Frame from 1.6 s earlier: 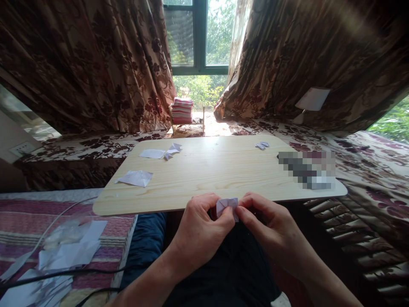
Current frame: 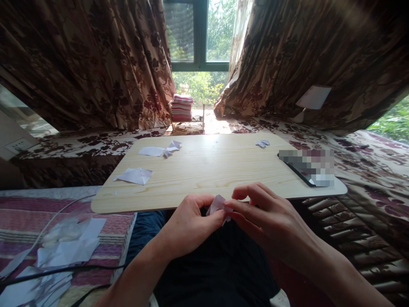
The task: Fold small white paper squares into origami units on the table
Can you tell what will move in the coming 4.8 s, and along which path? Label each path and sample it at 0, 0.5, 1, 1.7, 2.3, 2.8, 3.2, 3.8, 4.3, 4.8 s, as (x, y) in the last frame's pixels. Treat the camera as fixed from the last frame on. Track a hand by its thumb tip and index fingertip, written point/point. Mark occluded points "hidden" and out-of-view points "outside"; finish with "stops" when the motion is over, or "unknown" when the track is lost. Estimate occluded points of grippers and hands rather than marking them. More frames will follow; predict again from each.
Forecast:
left hand: (228, 211)/(224, 224) (228, 208)/(229, 222) (225, 210)/(223, 223) (227, 206)/(231, 220) (227, 207)/(228, 223) (227, 210)/(228, 222) (226, 210)/(224, 226) (224, 208)/(225, 220) (224, 206)/(223, 216) (223, 198)/(225, 206)
right hand: (238, 209)/(225, 208) (238, 210)/(228, 209) (236, 211)/(229, 212) (233, 208)/(230, 212) (232, 208)/(234, 217) (233, 206)/(235, 216) (231, 206)/(234, 217) (231, 205)/(233, 215) (231, 203)/(234, 216) (229, 203)/(229, 216)

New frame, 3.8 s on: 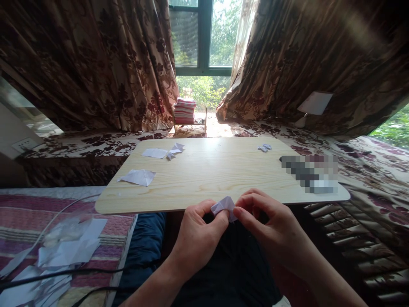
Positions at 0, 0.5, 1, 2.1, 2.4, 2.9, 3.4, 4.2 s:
left hand: (228, 211)/(229, 223) (228, 209)/(227, 219) (227, 202)/(229, 209) (230, 205)/(231, 213) (229, 206)/(232, 215) (230, 208)/(234, 207) (226, 198)/(231, 199) (229, 212)/(226, 224)
right hand: (235, 208)/(237, 218) (235, 207)/(238, 220) (233, 206)/(233, 220) (235, 205)/(234, 216) (236, 200)/(237, 212) (240, 197)/(239, 209) (232, 203)/(232, 215) (232, 210)/(234, 214)

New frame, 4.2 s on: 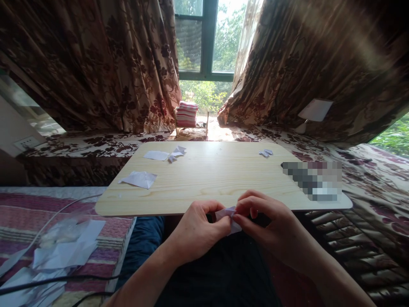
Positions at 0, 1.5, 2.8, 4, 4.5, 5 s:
small white folded origami paper: (228, 217) (225, 213) (223, 207) (218, 204) stops
left hand: (233, 218)/(229, 230) (228, 220)/(224, 230) (232, 214)/(230, 222) (224, 205)/(221, 220) (223, 204)/(227, 216) (222, 206)/(224, 215)
right hand: (236, 216)/(237, 220) (241, 219)/(236, 223) (239, 218)/(234, 221) (243, 218)/(234, 214) (231, 208)/(228, 214) (229, 209)/(228, 216)

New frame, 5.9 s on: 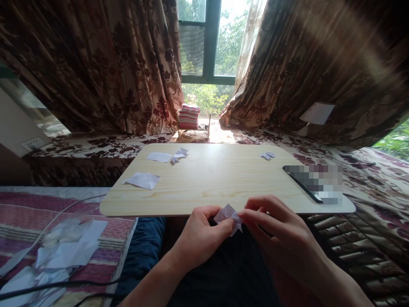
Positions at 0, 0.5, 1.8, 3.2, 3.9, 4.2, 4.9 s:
small white folded origami paper: (229, 217) (228, 218) (233, 222) (234, 219) (239, 222) (233, 214) (229, 198)
left hand: (237, 220)/(230, 233) (233, 214)/(230, 231) (236, 226)/(238, 243) (242, 217)/(243, 225) (235, 210)/(232, 224) (239, 211)/(239, 223) (233, 199)/(237, 202)
right hand: (249, 220)/(237, 218) (249, 222)/(235, 220) (241, 218)/(244, 230) (243, 212)/(247, 224) (242, 210)/(247, 224) (243, 207)/(246, 221) (236, 203)/(231, 212)

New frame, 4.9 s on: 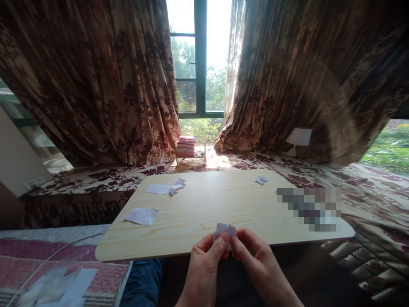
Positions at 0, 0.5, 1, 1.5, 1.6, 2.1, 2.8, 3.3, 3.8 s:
small white folded origami paper: (225, 232) (231, 237) (235, 244) (224, 234) (226, 232) (229, 233) (227, 233) stops
left hand: (228, 234)/(233, 235) (230, 239)/(234, 239) (237, 235)/(236, 241) (223, 227)/(219, 227) (222, 230)/(219, 226) (225, 234)/(232, 241) (224, 232)/(235, 241) (224, 231)/(234, 235) (225, 234)/(234, 248)
right hand: (230, 238)/(228, 248) (237, 235)/(238, 248) (235, 236)/(240, 252) (228, 237)/(227, 241) (231, 232)/(229, 237) (241, 246)/(233, 244) (238, 247)/(228, 247) (237, 246)/(230, 247) (235, 243)/(230, 244)

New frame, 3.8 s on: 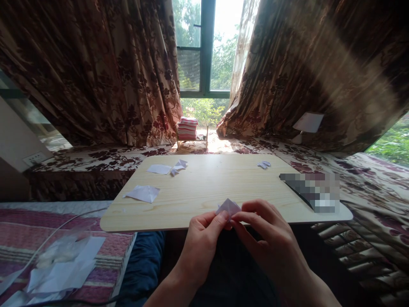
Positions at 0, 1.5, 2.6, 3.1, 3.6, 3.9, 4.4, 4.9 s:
small white folded origami paper: (228, 209) (235, 209) (235, 215) (235, 225) (246, 227) (242, 229) (243, 236) (245, 237)
left hand: (228, 212)/(236, 225) (230, 214)/(235, 220) (231, 217)/(232, 227) (215, 228)/(225, 226) (237, 228)/(241, 228) (241, 223)/(249, 227) (240, 226)/(250, 225) (243, 226)/(252, 230)
right hand: (238, 220)/(233, 221) (236, 219)/(235, 226) (236, 217)/(229, 222) (265, 228)/(266, 214) (258, 230)/(259, 235) (250, 226)/(246, 224) (243, 224)/(239, 226) (244, 229)/(233, 227)

